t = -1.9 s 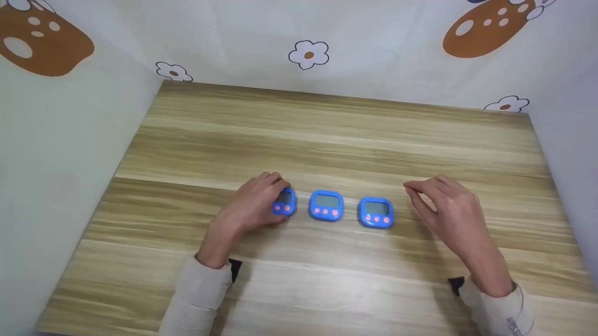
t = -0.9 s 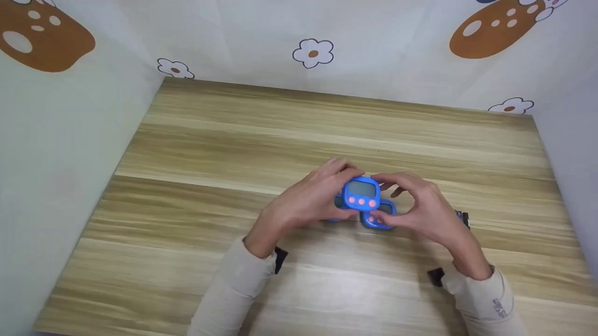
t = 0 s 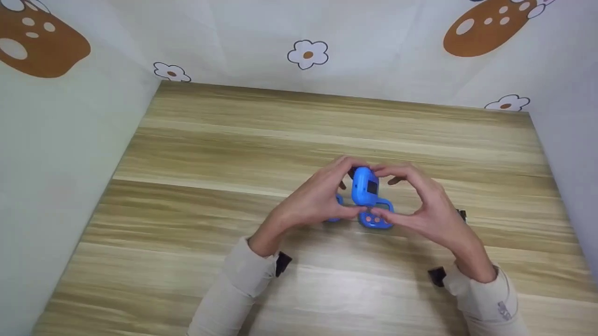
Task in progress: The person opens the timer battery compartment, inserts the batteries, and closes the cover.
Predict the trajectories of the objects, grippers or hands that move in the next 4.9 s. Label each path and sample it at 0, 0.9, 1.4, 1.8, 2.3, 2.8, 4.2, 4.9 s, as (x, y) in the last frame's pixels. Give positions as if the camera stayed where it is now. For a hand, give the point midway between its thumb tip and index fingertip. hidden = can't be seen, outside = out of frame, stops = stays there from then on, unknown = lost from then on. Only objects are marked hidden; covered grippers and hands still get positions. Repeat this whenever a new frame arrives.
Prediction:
blue digital timer: (365, 186) (366, 186) (365, 175) (366, 173) (373, 179) (365, 190) (368, 189) (374, 190)
blue battery cover: hidden (369, 199) (375, 183) (380, 177) (388, 182) (382, 193) (386, 190) (392, 191)
left hand: (364, 193) (361, 190) (360, 180) (364, 177) (369, 182) (365, 182) (368, 192) (378, 195)
right hand: (372, 196) (379, 195) (383, 183) (379, 183) (382, 186) (374, 196) (381, 195) (389, 197)

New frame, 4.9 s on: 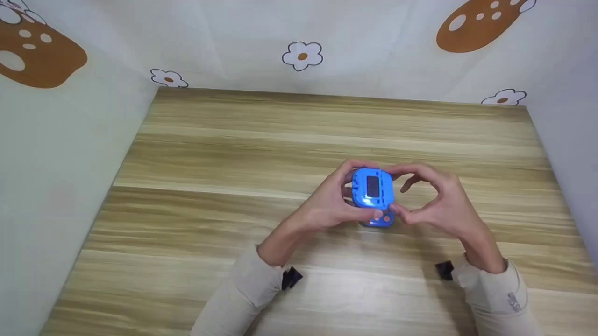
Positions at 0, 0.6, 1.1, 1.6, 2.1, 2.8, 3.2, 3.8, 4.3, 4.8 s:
blue battery cover: (388, 189) (389, 191) (411, 186) (421, 209) stops
black AAA battery: hidden hidden hidden hidden (451, 214) (441, 206) (396, 195) (388, 191) stops
right hand: (386, 195) (388, 197) (411, 193) (422, 213) (446, 217) (439, 212) (395, 201) (384, 198) (385, 190) (382, 191)

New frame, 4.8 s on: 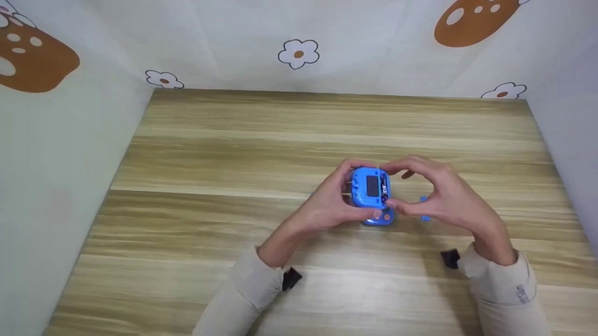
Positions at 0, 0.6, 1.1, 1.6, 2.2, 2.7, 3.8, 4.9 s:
blue digital timer: (371, 188) (374, 192) (373, 191) (372, 191) (374, 192) (376, 188) (378, 189) (380, 195)
blue battery cover: (425, 208) (425, 208) (425, 208) (425, 208) (425, 208) (425, 208) (426, 206) (407, 194)
black AAA battery: (384, 187) (388, 190) (387, 189) (385, 188) (388, 187) (391, 187) (391, 188) (394, 195)
left hand: (373, 192) (377, 197) (377, 197) (376, 197) (377, 194) (378, 192) (381, 194) (384, 199)
right hand: (382, 190) (386, 195) (385, 195) (382, 193) (383, 188) (421, 202) (423, 212) (407, 202)

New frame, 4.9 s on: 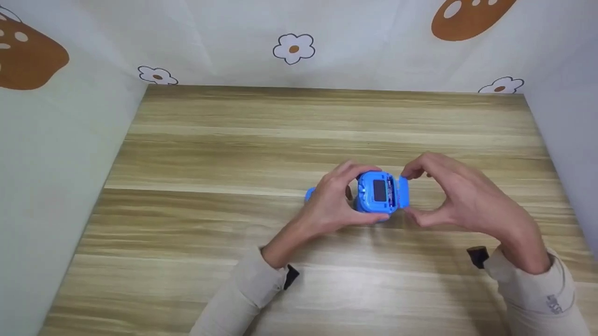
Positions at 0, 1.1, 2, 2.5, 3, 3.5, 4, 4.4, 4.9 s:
blue digital timer: (377, 192) (377, 190) (378, 189) (375, 186) (372, 179) (373, 181) stops
blue battery cover: (403, 192) (395, 186) (393, 185) (390, 182) (388, 175) (388, 177) stops
left hand: (381, 196) (380, 193) (381, 191) (378, 189) (375, 182) (375, 185) (375, 193) (376, 191) (374, 187)
right hand: (404, 199) (394, 193) (393, 194) (388, 183) (392, 181) (394, 183) (393, 189) (392, 188) (385, 192)

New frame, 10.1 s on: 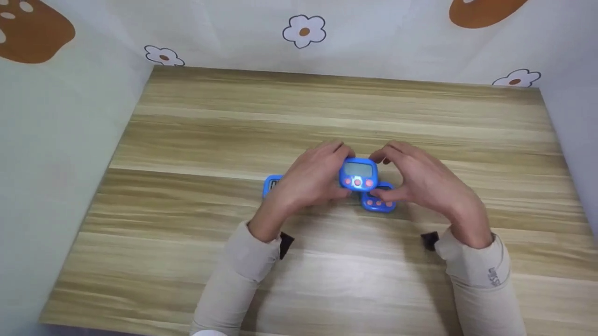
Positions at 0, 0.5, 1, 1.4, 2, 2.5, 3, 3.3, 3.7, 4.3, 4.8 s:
blue digital timer: (359, 175) (379, 169) (380, 170) (381, 170) (375, 165) (381, 164) (382, 168) (382, 168) (381, 158) (376, 165) (382, 157)
left hand: (348, 178) (370, 174) (370, 176) (375, 176) (378, 171) (382, 168) (377, 173) (376, 172) (376, 163) (382, 169) (384, 163)
right hand: (369, 182) (392, 178) (392, 181) (394, 179) (383, 171) (390, 175) (394, 178) (393, 177) (393, 165) (386, 165) (391, 167)

